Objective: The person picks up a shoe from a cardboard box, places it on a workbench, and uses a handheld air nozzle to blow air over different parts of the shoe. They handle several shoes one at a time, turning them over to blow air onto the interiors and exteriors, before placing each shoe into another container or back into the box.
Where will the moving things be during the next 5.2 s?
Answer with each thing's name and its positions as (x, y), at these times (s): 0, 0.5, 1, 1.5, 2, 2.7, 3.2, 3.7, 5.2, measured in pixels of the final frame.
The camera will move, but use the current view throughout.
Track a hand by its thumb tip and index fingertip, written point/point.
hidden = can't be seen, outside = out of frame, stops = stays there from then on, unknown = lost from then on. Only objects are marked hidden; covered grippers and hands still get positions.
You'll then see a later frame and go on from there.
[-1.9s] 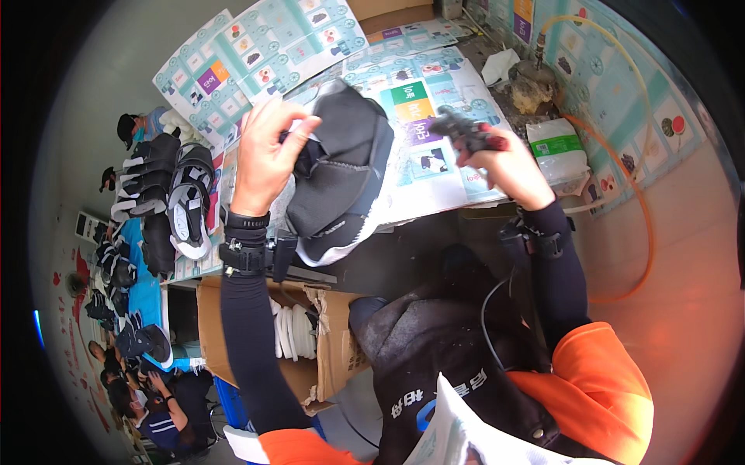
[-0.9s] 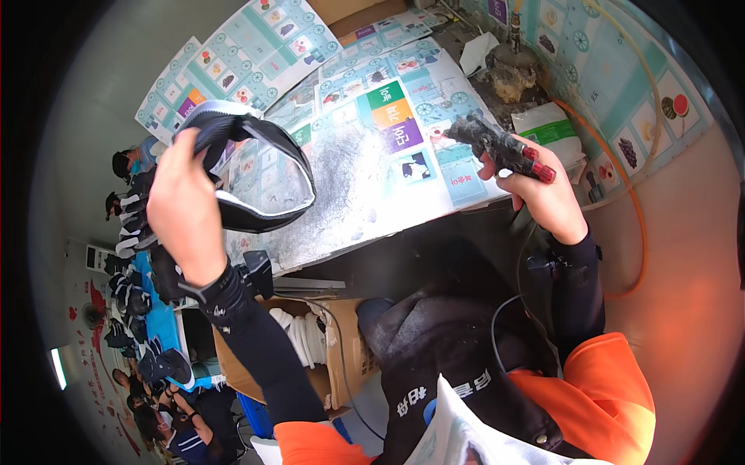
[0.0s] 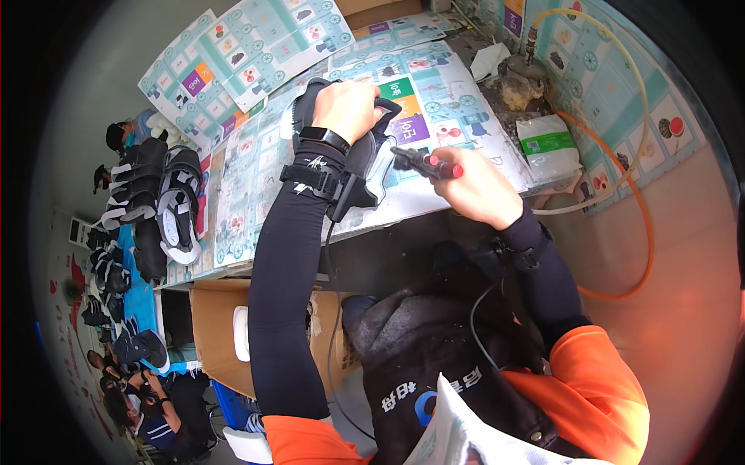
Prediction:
black padded shoe upper with grey-white lining: (355, 149) (353, 146) (312, 111) (307, 116) (296, 108) (318, 148) (320, 152) (318, 151) (285, 188)
black and red air nozzle gun with hoses: (425, 164) (423, 179) (427, 158) (402, 167) (425, 148) (418, 163) (417, 166) (413, 182) (478, 134)
left hand: (379, 111)/(373, 101) (372, 103)/(369, 104) (350, 109)/(357, 100) (352, 113)/(349, 98) (324, 126)/(325, 110) (348, 182)/(339, 166) (347, 191)/(337, 176) (342, 183)/(333, 175) (216, 197)/(215, 191)
right hand: (439, 178)/(439, 173) (442, 193)/(438, 185) (442, 175)/(437, 165) (416, 175)/(417, 175) (432, 177)/(428, 162) (438, 174)/(433, 173) (434, 186)/(431, 183) (430, 203)/(424, 197) (491, 155)/(499, 139)

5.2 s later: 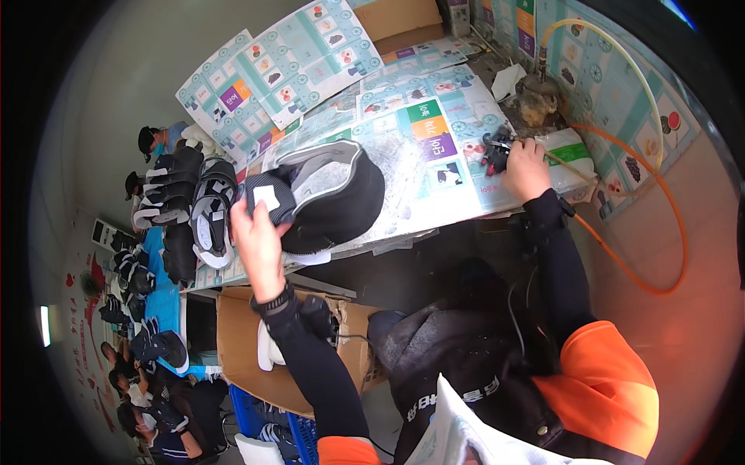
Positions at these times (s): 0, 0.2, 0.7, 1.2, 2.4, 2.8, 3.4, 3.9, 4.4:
black padded shoe upper with grey-white lining: (324, 198) (347, 171) (351, 170) (352, 172) (359, 165) (362, 164) (361, 173) (361, 168) (353, 162)
black and red air nozzle gun with hoses: (498, 151) (493, 151) (443, 194) (440, 212) (466, 228) (472, 218) (466, 225) (464, 230) (463, 212)
left hand: (260, 200)/(258, 196) (296, 164)/(300, 166) (315, 152)/(312, 163) (317, 154)/(314, 163) (324, 140)/(318, 139) (325, 138)/(319, 134) (341, 139)/(341, 130) (333, 131)/(334, 123) (326, 135)/(330, 124)
right hand: (511, 170)/(517, 155) (503, 165)/(510, 148) (443, 219)/(445, 211) (443, 234)/(444, 225) (472, 248)/(472, 238) (477, 243)/(474, 231) (470, 250)/(471, 238) (471, 253)/(467, 240) (471, 235)/(466, 222)

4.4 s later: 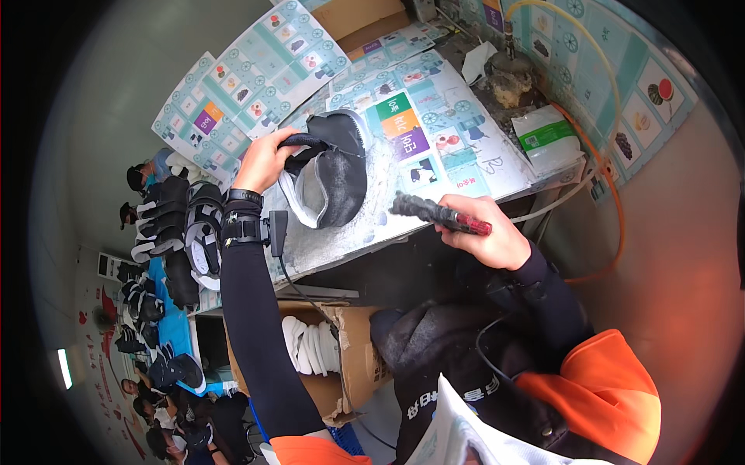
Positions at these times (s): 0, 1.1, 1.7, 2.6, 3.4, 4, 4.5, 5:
black padded shoe upper with grey-white lining: (327, 170) (340, 272) (239, 346) (150, 328) (159, 345) stops
black padded shoe upper with white lining: (205, 236) (205, 236) (205, 236) (205, 236) (205, 236) (207, 243) (192, 278) (305, 338)
black and red air nozzle gun with hoses: (439, 214) (460, 117) (472, 135) stops
left hand: (294, 148)/(298, 135) (262, 266)/(265, 258) (236, 369)/(241, 363) (128, 362)/(138, 345) (217, 328)/(220, 325) (216, 273)/(223, 278) (220, 319)/(218, 309) (336, 395)/(311, 373)
right hand: (449, 238)/(443, 225) (471, 116)/(468, 85) (450, 175)/(438, 159) (448, 182)/(444, 174) (447, 184)/(441, 177) (436, 190)/(433, 185) (421, 201)/(413, 190) (335, 292)/(302, 274)

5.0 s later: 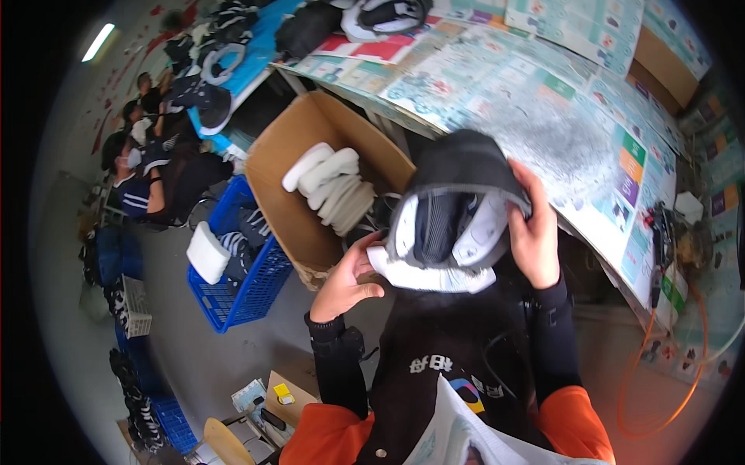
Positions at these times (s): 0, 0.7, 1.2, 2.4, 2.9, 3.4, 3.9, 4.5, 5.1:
black padded shoe upper with white lining: (452, 215) (448, 286) (445, 286) (443, 295) (428, 229) (573, 133) (580, 128) (547, 66) (573, 129)
black and red air nozzle gun with hoses: (662, 244) (662, 244) (662, 244) (662, 244) (662, 244) (662, 244) (668, 227) (669, 210) (648, 217)
left hand: (384, 282)/(371, 234) (421, 290)/(425, 267) (415, 266)/(413, 264) (427, 274)/(421, 276) (414, 174)/(423, 160) (511, 93)/(513, 96) (562, 86)/(551, 87) (521, 24)/(526, 32) (561, 86)/(551, 91)
right hand: (513, 211)/(512, 166) (483, 294)/(485, 273) (484, 273)/(486, 268) (481, 284)/(477, 258) (524, 199)/(526, 179) (560, 197)/(547, 193) (654, 233)/(664, 233) (659, 224)/(664, 226) (633, 233)/(630, 219)

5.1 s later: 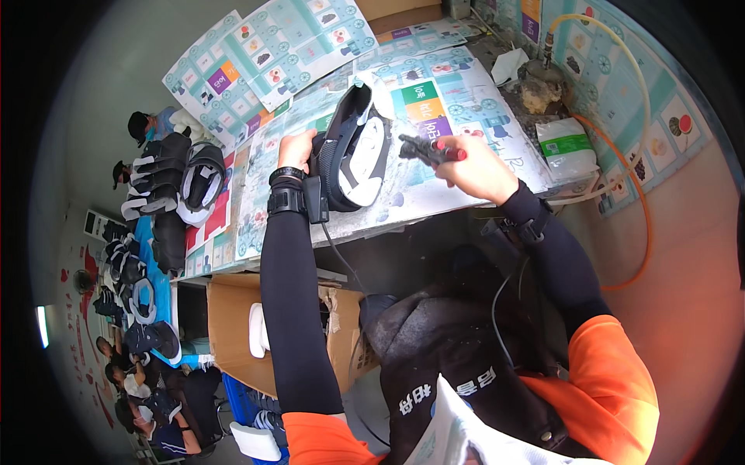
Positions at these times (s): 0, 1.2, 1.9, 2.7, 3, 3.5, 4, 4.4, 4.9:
black padded shoe upper with white lining: (353, 145) (347, 148) (348, 150) (344, 155) (336, 134) (348, 128) (349, 132) (346, 138) (342, 141)
black and red air nozzle gun with hoses: (430, 151) (410, 153) (392, 187) (408, 171) (422, 168) (407, 143) (414, 148) (408, 157) (435, 128)
left hand: (313, 129)/(315, 138) (309, 134)/(313, 144) (309, 131)/(312, 142) (308, 131)/(311, 140) (280, 117)/(287, 115) (302, 122)/(309, 122) (301, 126)/(309, 125) (299, 133)/(306, 128) (291, 130)/(304, 120)
right hand: (442, 170)/(437, 160) (428, 164)/(426, 162) (410, 197)/(410, 189) (427, 189)/(424, 185) (436, 187)/(430, 177) (424, 155)/(422, 153) (429, 165)/(426, 166) (429, 164)/(426, 168) (439, 158)/(429, 145)

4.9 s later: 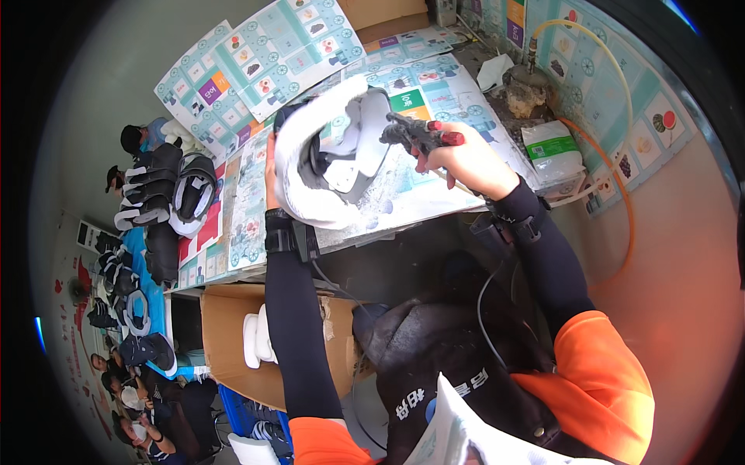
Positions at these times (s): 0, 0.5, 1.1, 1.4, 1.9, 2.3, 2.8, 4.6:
black padded shoe upper with white lining: (329, 151) (341, 149) (345, 157) (341, 160) (346, 166) (346, 164) (345, 160) (346, 172)
black and red air nozzle gun with hoses: (419, 135) (399, 140) (396, 143) (398, 149) (405, 144) (402, 167) (423, 155) (453, 150)
left hand: (279, 141)/(291, 131) (291, 145)/(299, 128) (299, 125)/(313, 129) (298, 124)/(305, 131) (300, 135)/(304, 138) (296, 137)/(300, 139) (303, 144)/(299, 144) (316, 355)/(320, 360)
right hand: (425, 164)/(415, 153) (412, 154)/(409, 145) (408, 154)/(406, 151) (412, 160)/(408, 154) (418, 155)/(416, 154) (415, 175)/(411, 171) (442, 167)/(433, 148) (432, 172)/(456, 130)

